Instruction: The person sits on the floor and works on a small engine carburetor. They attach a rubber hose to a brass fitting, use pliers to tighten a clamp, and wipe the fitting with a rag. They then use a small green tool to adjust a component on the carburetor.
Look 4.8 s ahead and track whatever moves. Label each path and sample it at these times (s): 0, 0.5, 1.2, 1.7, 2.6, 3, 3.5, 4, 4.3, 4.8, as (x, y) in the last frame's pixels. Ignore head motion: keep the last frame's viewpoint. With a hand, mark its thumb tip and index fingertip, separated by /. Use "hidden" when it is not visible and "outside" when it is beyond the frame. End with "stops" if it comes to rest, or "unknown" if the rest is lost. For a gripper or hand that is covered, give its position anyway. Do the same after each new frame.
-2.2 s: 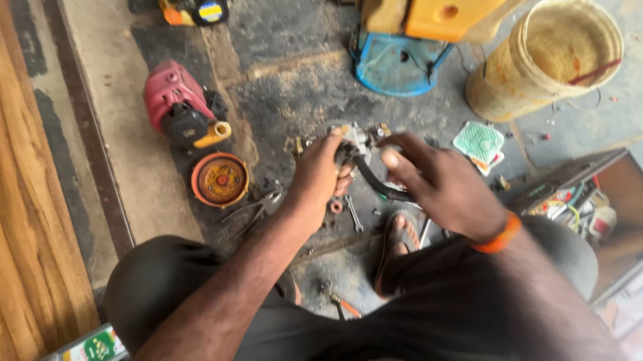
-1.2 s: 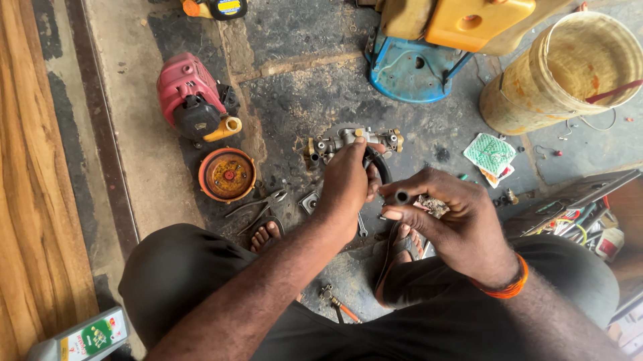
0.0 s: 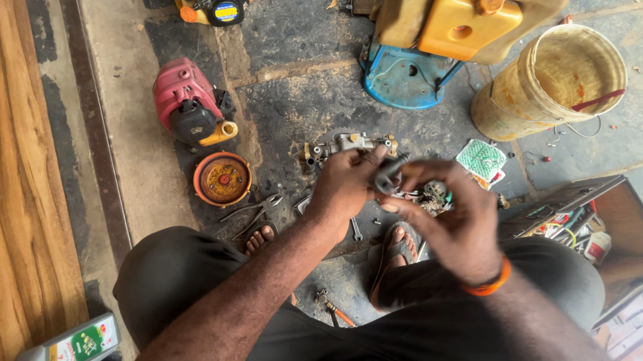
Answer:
black rubber hose with brass fitting: (389, 172) (385, 164) (382, 165) (381, 164) (376, 166) (393, 164) (394, 184) (411, 203) (418, 220) (393, 192)
left hand: (380, 149)/(385, 166) (374, 143)/(377, 163) (372, 144)/(374, 163) (371, 143)/(373, 160) (363, 146)/(362, 140) (383, 164)/(378, 153) (378, 162)/(384, 180) (397, 186)/(405, 197) (409, 221)/(412, 220) (376, 156)/(389, 166)
right hand: (390, 206)/(408, 170) (422, 177)/(431, 163) (414, 180)/(422, 167) (416, 177)/(423, 168) (411, 171)/(384, 187) (402, 181)/(403, 170) (389, 199)/(398, 174) (390, 205)/(412, 186) (394, 219)/(416, 211) (395, 192)/(409, 170)

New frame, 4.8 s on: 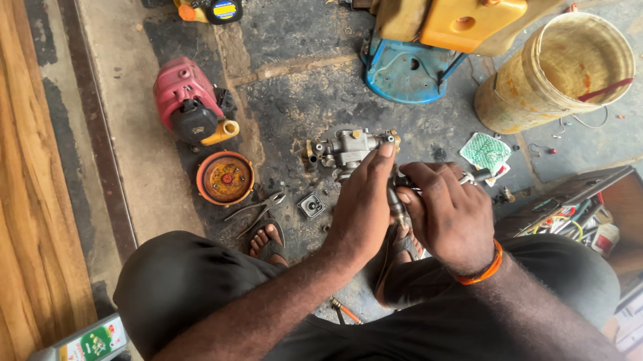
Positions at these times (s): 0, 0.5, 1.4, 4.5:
black rubber hose with brass fitting: (398, 189) (403, 176) (404, 177) hidden
left hand: (379, 153)/(393, 162) (377, 147)/(394, 161) (387, 160)/(389, 172) (289, 118)/(295, 140)
right hand: (400, 189)/(414, 166) (402, 182)/(411, 165) (399, 186)/(400, 181) (355, 181)/(352, 165)

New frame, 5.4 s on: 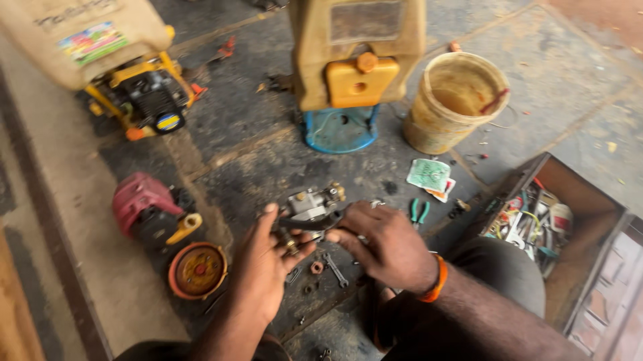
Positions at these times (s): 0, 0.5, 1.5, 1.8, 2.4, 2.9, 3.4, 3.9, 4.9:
black rubber hose with brass fitting: (303, 224) (316, 217) (319, 215) (324, 210) (327, 202) (334, 216) (319, 194) (292, 183) (301, 171)
pink-handled pliers: hidden (348, 241) (348, 241) (348, 241) (348, 241) (348, 241) (348, 241) (348, 241) (364, 233)
left hand: (269, 209)/(286, 220) (278, 204)/(296, 217) (279, 199)/(295, 211) (285, 201)/(306, 209) (302, 204)/(318, 216) (319, 208)/(320, 232) (306, 197)/(305, 214) (274, 193)/(284, 208) (289, 184)/(302, 194)
right hand: (331, 240)/(344, 232) (348, 232)/(361, 224) (357, 225)/(364, 222) (346, 234)/(352, 215) (335, 241)/(336, 228) (340, 259)/(351, 253) (346, 243)/(350, 231) (539, 245)/(457, 227) (365, 239)/(361, 218)

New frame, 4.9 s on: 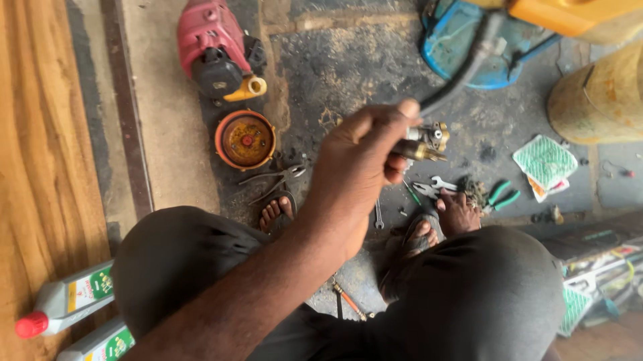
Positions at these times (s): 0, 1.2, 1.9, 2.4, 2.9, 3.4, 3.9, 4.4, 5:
black rubber hose with brass fitting: (438, 98) (446, 109) (434, 106) (445, 122) (464, 144) (386, 178) (370, 166) (376, 122) (402, 117)
pink-handled pliers: (433, 193) (595, 170) (441, 211) (444, 212) (444, 239) (467, 204) (450, 217) (453, 196) (431, 214)
left hand: (412, 110)/(417, 131) (420, 112)/(414, 125) (410, 120)/(398, 118) (426, 134)/(409, 131) (439, 149)/(426, 138) (397, 108)/(383, 123) (400, 127)/(421, 98) (363, 76)/(355, 128) (378, 131)/(386, 125)
right hand: (427, 196)/(435, 171) (603, 182)/(566, 180) (451, 248)/(442, 225) (450, 246)/(443, 221) (467, 249)/(444, 262) (463, 223)/(490, 186) (448, 244)/(457, 250) (443, 219)/(460, 207) (421, 239)/(433, 252)

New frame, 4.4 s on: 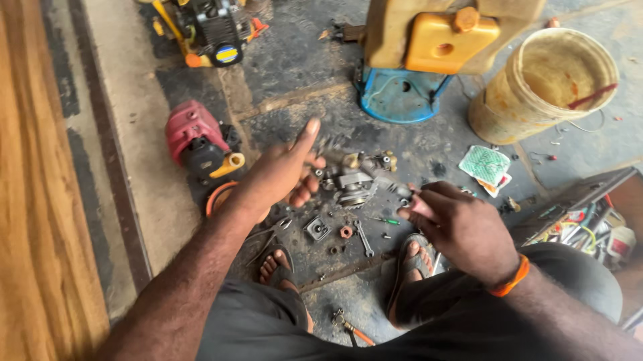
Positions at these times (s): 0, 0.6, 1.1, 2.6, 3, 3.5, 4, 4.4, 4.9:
black rubber hose with brass fitting: (335, 157) (351, 149) (337, 171) (334, 171) (342, 164) (367, 144) (344, 183) (335, 196) (333, 174)
pink-handled pliers: (402, 192) (394, 213) (398, 198) (402, 193) (397, 202) (397, 198) (402, 190) (395, 195) (398, 199)
left hand: (316, 127)/(321, 167) (336, 161)/(342, 158) (319, 137)/(316, 170) (323, 139)/(314, 176) (329, 156)/(328, 164) (327, 151)/(340, 133) (327, 147)/(325, 179) (323, 162)/(332, 154) (318, 159)/(325, 144)
right hand: (405, 215)/(416, 204) (397, 239)/(411, 249) (408, 223)/(414, 203) (414, 219)/(420, 200) (407, 227)/(412, 211) (401, 225)/(410, 240) (410, 213)/(416, 191) (405, 220)/(408, 201) (396, 225)/(410, 226)

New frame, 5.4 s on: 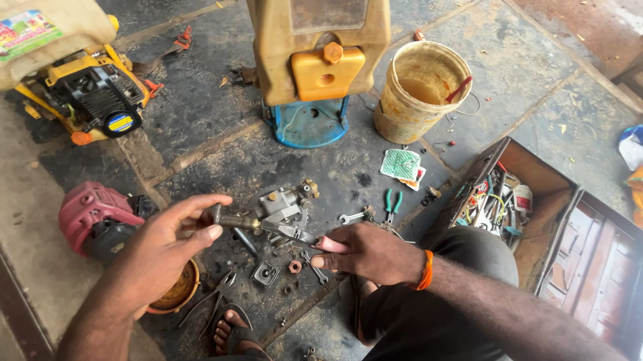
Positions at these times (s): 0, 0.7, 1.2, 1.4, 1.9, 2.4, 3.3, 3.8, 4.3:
black rubber hose with brass fitting: (233, 225) (246, 205) (271, 185) (272, 186) (281, 195) (264, 239) (251, 224) (254, 215) (259, 211)
pink-handled pliers: (304, 238) (323, 236) (317, 226) (320, 228) (329, 234) (322, 225) (326, 243) (323, 242) (322, 233)
left hand: (218, 234)/(227, 206) (226, 211)/(236, 187) (243, 200)/(246, 213) (242, 200)/(250, 208) (226, 201)/(253, 184) (245, 195)/(254, 221) (247, 212)/(261, 197) (241, 202)/(257, 185) (246, 194)/(253, 195)
right hand: (316, 264)/(330, 262) (326, 258)/(339, 271) (329, 249)/(330, 232) (332, 251)/(339, 237) (344, 254)/(353, 276) (336, 245)/(333, 219) (339, 258)/(346, 277) (338, 257)/(349, 280) (332, 260)/(352, 256)

